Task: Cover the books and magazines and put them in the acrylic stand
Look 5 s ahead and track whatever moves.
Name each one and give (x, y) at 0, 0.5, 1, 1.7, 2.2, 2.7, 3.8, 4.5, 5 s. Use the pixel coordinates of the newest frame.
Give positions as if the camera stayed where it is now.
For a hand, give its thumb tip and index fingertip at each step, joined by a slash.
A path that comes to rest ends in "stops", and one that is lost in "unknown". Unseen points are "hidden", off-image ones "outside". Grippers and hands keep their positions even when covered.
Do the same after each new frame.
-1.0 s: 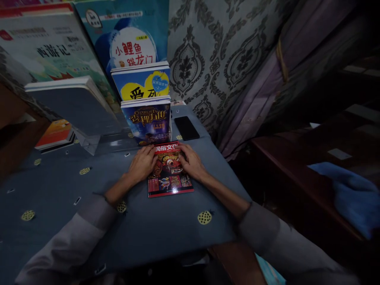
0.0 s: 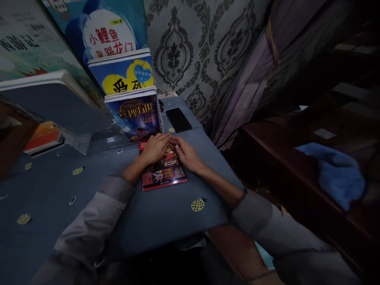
red folk culture magazine: (162, 165) (162, 165) (162, 165) (162, 165) (162, 165) (162, 165) (145, 176) (114, 172) (102, 172)
left hand: (168, 143)/(172, 137) (170, 152)/(176, 147) (178, 184)/(186, 177) (142, 158)/(148, 152) (144, 202)/(154, 189) (179, 197)/(186, 184) (130, 163)/(135, 158) (65, 171)/(103, 167) (58, 168)/(93, 159)
right hand: (174, 145)/(168, 138) (179, 157)/(170, 152) (191, 189)/(178, 183) (189, 189)/(178, 184) (190, 190)/(179, 186) (191, 188)/(179, 181) (164, 162)/(166, 154) (132, 179)/(134, 170) (117, 175)/(117, 163)

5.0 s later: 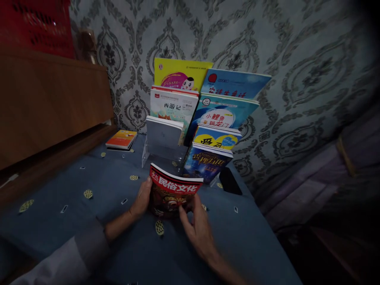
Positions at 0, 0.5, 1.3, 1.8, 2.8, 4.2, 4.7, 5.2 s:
red folk culture magazine: (173, 194) (166, 141) (167, 129) (167, 130) (165, 130) (163, 137) stops
left hand: (151, 173)/(163, 178) (140, 131)/(152, 132) (151, 114)/(155, 115) (151, 116)/(153, 119) (149, 118)/(150, 124) (150, 129)/(148, 117) (150, 128)/(148, 111) (151, 127)/(148, 110)
right hand: (181, 203)/(182, 192) (174, 156)/(177, 147) (181, 143)/(179, 134) (178, 145)/(177, 132) (174, 148)/(181, 127) (171, 150)/(178, 136) stops

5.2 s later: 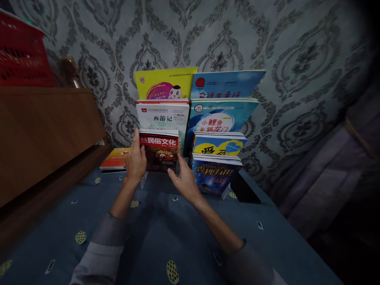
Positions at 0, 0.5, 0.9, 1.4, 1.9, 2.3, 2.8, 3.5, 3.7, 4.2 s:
orange and yellow paperback book: (115, 159) (115, 159) (115, 159) (115, 159) (115, 159) (123, 159) (122, 160) (116, 171) (115, 171) (116, 186)
left hand: (143, 146)/(137, 128) (142, 146)/(139, 135) (142, 145)/(141, 137) (130, 140)/(134, 137) (119, 168)/(118, 166) (121, 168)/(122, 168) (130, 170)/(129, 165) (110, 169)/(104, 167) (112, 166)/(105, 164) (111, 183)/(100, 183)
right hand: (168, 168)/(174, 150) (168, 168)/(174, 151) (168, 168)/(174, 150) (172, 166)/(172, 152) (139, 216)/(133, 219) stops

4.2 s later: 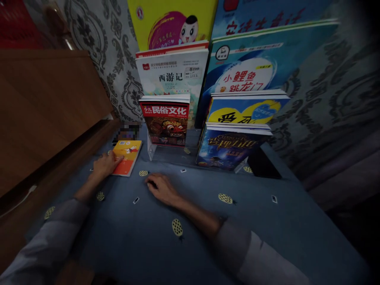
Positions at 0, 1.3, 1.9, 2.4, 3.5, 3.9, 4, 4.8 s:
orange and yellow paperback book: (125, 158) (128, 183) (145, 208) (203, 230) (222, 225) stops
left hand: (122, 155)/(113, 155) (132, 161)/(132, 158) (149, 176)/(145, 175) (195, 182)/(189, 178) (211, 223)/(204, 196) (206, 200)/(201, 184) (208, 199)/(203, 184) (230, 202)/(229, 188)
right hand: (149, 184)/(144, 185) (157, 190)/(149, 184) (181, 209)/(173, 195) (213, 205)/(208, 187) (234, 200)/(233, 181) (238, 199)/(234, 184) stops

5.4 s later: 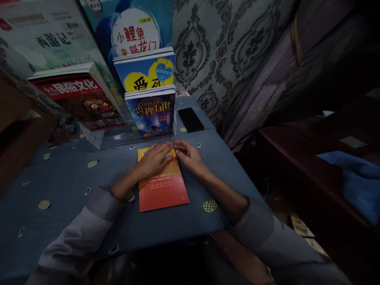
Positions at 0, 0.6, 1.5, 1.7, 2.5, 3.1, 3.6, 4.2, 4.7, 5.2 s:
left hand: (170, 156)/(174, 147) (169, 156)/(176, 149) (170, 158)/(177, 150) (170, 162)/(178, 154) (175, 183)/(184, 172) (178, 213)/(188, 198) (177, 223)/(188, 204) (156, 235)/(161, 211) (140, 237)/(145, 216) (139, 232)/(146, 215)
right hand: (174, 151)/(171, 143) (176, 154)/(173, 147) (175, 165)/(167, 154) (175, 170)/(168, 157) (179, 198)/(174, 177) (188, 226)/(181, 201) (194, 225)/(183, 203) (186, 224)/(172, 207) (143, 242)/(136, 213) (138, 185)/(132, 174)

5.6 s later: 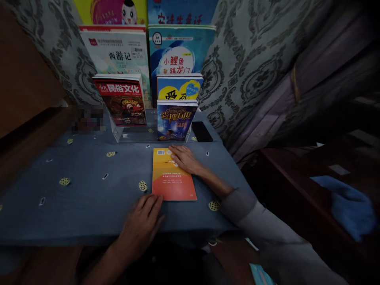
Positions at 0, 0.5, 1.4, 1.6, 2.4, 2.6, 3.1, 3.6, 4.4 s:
orange and yellow paperback book: (173, 174) (175, 194) (173, 166) (175, 158) (168, 176) stops
left hand: (160, 212)/(163, 197) (167, 233)/(167, 201) (158, 161)/(147, 136) (152, 151)/(147, 146) (153, 156)/(154, 152) (151, 160)/(154, 155) (150, 162)/(154, 153) (154, 159)/(156, 153) (162, 159)/(165, 152)
right hand: (171, 155)/(167, 147) (185, 178)/(186, 165) (199, 188)/(192, 179) (200, 173)/(197, 172) (184, 191)/(193, 197) (186, 183)/(188, 185) (170, 165)/(168, 155) (171, 162)/(169, 153) (172, 162)/(172, 151)

